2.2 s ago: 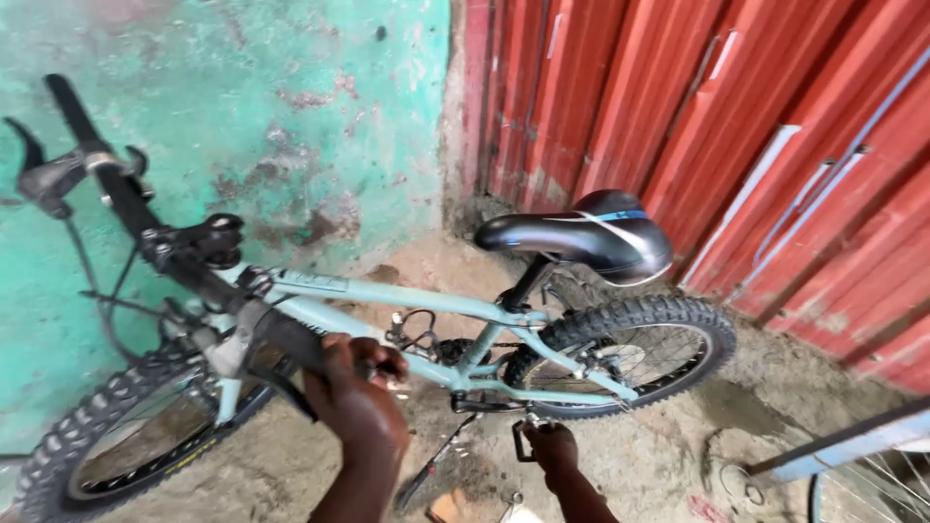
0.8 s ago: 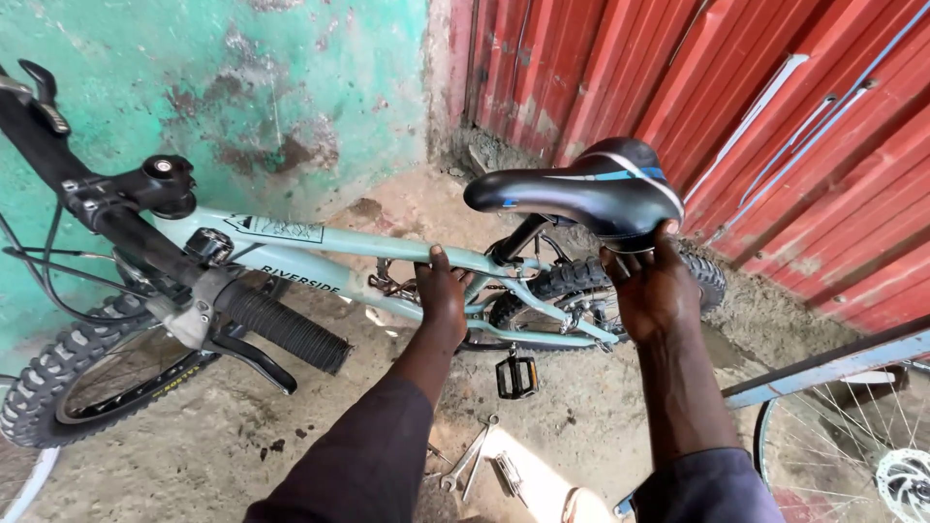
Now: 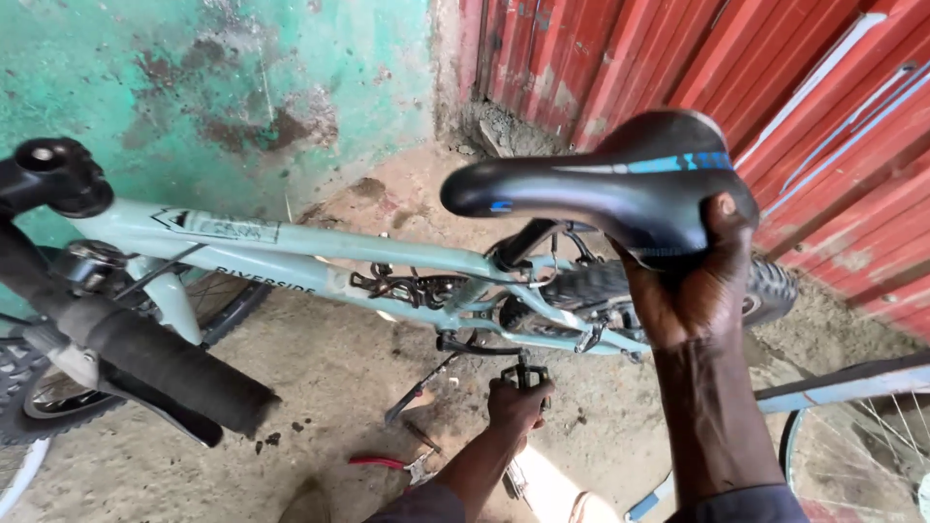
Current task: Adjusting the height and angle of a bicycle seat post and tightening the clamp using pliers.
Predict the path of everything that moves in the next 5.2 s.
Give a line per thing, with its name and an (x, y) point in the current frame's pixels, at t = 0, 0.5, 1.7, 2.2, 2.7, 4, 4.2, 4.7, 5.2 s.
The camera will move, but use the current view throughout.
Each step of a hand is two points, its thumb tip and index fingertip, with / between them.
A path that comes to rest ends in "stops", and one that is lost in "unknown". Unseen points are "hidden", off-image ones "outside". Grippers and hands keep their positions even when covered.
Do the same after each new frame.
light blue bicycle: (385, 251) (381, 243) (395, 248) (394, 245) (398, 238) (403, 225) (422, 206) (421, 200) (411, 245)
left hand: (549, 385)/(520, 392) (442, 372)/(408, 380) (400, 373)/(356, 385) (398, 370)/(352, 381) (413, 371)/(355, 347) (471, 415)/(435, 422) (466, 412)/(442, 417) (521, 403)/(504, 409) (551, 374)/(554, 369)
right hand: (712, 209)/(672, 164) (706, 184)/(663, 157) (701, 206)/(667, 164) (677, 184)/(649, 164) (679, 165)/(648, 182) (627, 145)/(604, 127) (628, 122)/(597, 109) (622, 116)/(597, 110) (630, 119)/(603, 113)

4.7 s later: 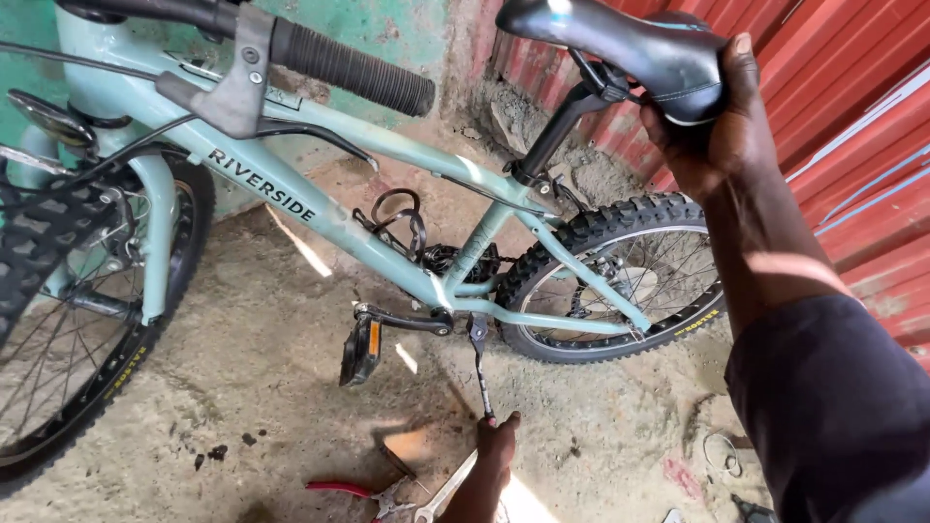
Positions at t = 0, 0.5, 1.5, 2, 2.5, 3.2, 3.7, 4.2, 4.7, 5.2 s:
light blue bicycle: (429, 157) (412, 203) (361, 192) (389, 196) (427, 210) (418, 206) (438, 220) (386, 212) (401, 212) (395, 208)
left hand: (518, 415)/(497, 419) (561, 387)/(564, 381) (342, 307)/(287, 299) (376, 345)/(346, 309) (447, 356)/(416, 326) (426, 348)/(419, 321) (546, 425)/(540, 411) (450, 398)/(443, 375) (470, 414)/(449, 389) (470, 410)/(449, 387)
right hand: (747, 31)/(684, 44) (747, 46)/(691, 50) (852, 160)/(783, 175) outside/(874, 102) (923, 112)/(872, 85) outside/(871, 83) outside outside/(849, 104) (929, 183)/(831, 142) (924, 180)/(819, 138)

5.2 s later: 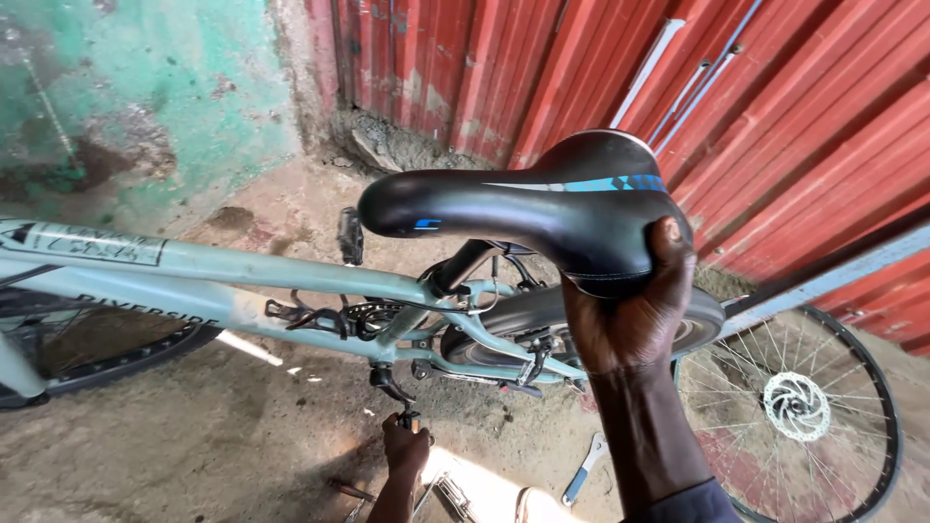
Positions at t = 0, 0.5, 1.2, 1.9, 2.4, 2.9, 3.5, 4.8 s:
light blue bicycle: (305, 275) (314, 271) (331, 257) (289, 271) (311, 271) (300, 277) (306, 279) (127, 344)
left hand: (422, 431)/(397, 416) (428, 432)/(395, 419) (364, 385)/(328, 389) (152, 389)/(147, 340) outside/(16, 299) outside outside/(33, 295) outside
right hand: (660, 232)/(613, 188) (656, 231)/(618, 181) (655, 206)/(615, 170) (674, 220)/(629, 187) (668, 219)/(635, 200) (666, 204)/(627, 195) (668, 201)/(639, 202) (581, 206)/(552, 216)

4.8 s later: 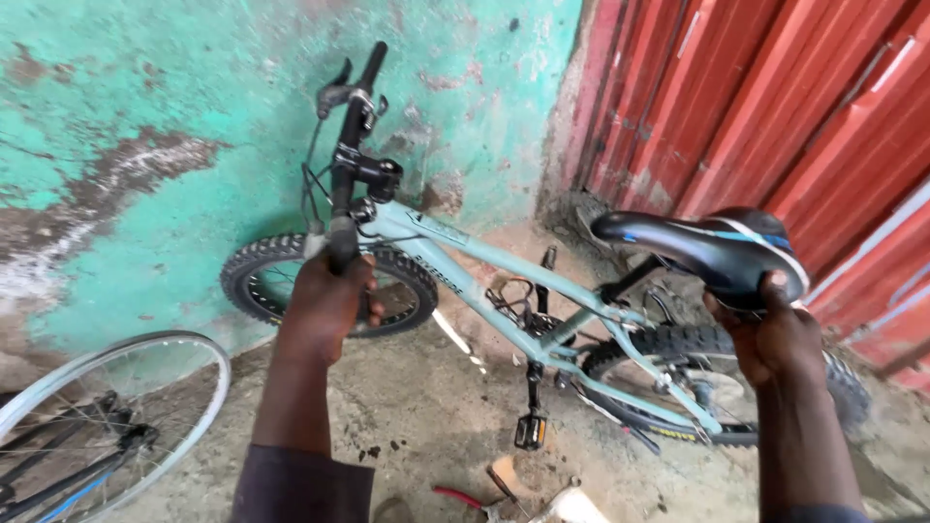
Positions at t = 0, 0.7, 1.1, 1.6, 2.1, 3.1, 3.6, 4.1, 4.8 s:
light blue bicycle: (530, 270) (592, 292) (612, 290) (611, 288) (618, 281) (572, 270) (586, 264) (582, 269) (566, 257)
left hand: (369, 261)/(358, 258) (372, 245)/(318, 250) (374, 217)/(331, 245) (377, 205)/(344, 224) (412, 185)/(376, 213) (376, 249)/(361, 238) (381, 251)/(362, 233) (380, 247)/(358, 238) (372, 250)/(357, 231)
right hand: (784, 274)/(760, 281) (879, 300)/(865, 292) (873, 324)/(864, 319) (841, 316)/(816, 320) (744, 306)/(715, 312) (551, 194)/(551, 190) (502, 125)/(473, 142) (500, 129)/(485, 147) (529, 165)/(539, 116)

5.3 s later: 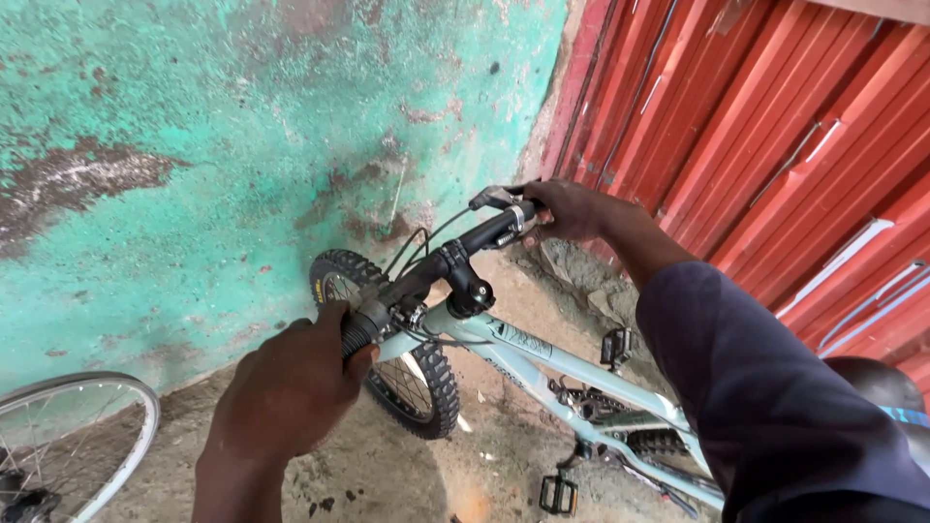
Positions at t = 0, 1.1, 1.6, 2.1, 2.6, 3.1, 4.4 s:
left hand: (363, 355)/(339, 329) (367, 353)/(338, 333) (365, 352)/(335, 338) (359, 346)/(336, 336) (358, 338)/(323, 296) (361, 325)/(327, 326) (349, 323)/(321, 306)
right hand: (538, 242)/(522, 204) (535, 260)/(527, 222) (524, 255)/(519, 193) (631, 380)/(598, 374) (623, 380)/(605, 383) (614, 371)/(595, 387) (566, 406)/(547, 386)

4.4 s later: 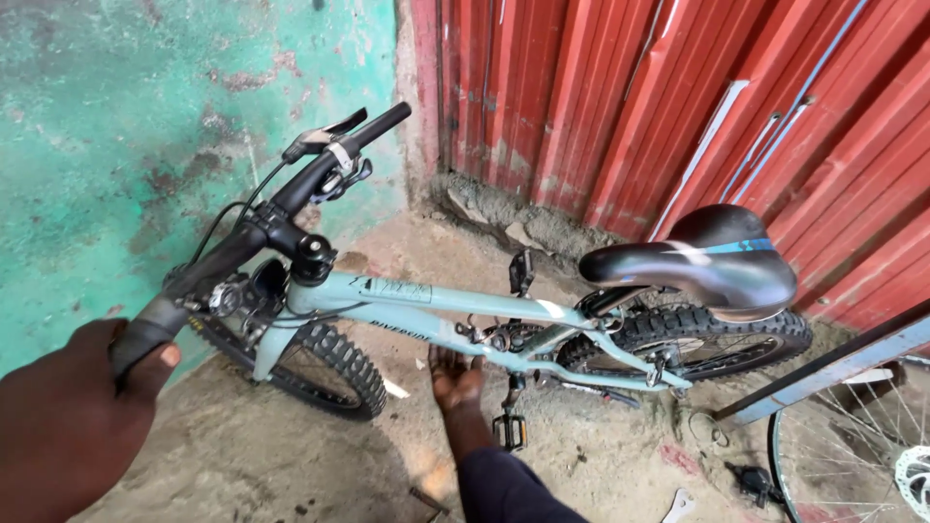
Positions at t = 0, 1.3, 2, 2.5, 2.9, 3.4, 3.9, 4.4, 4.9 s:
light blue bicycle: (494, 305) (471, 303) (486, 316) (488, 312) (485, 310) stops
left hand: (158, 360)/(121, 350) (144, 352)/(88, 347) (339, 159)/(312, 127) (372, 147)/(361, 145) (361, 150)/(347, 147) (361, 186)/(341, 159) (370, 166)/(336, 163) (367, 138)/(349, 160) (370, 145)/(341, 156)
right hand: (482, 350)/(460, 337) (454, 352)/(439, 335) (466, 347)/(438, 339) (464, 337)/(448, 331) stops

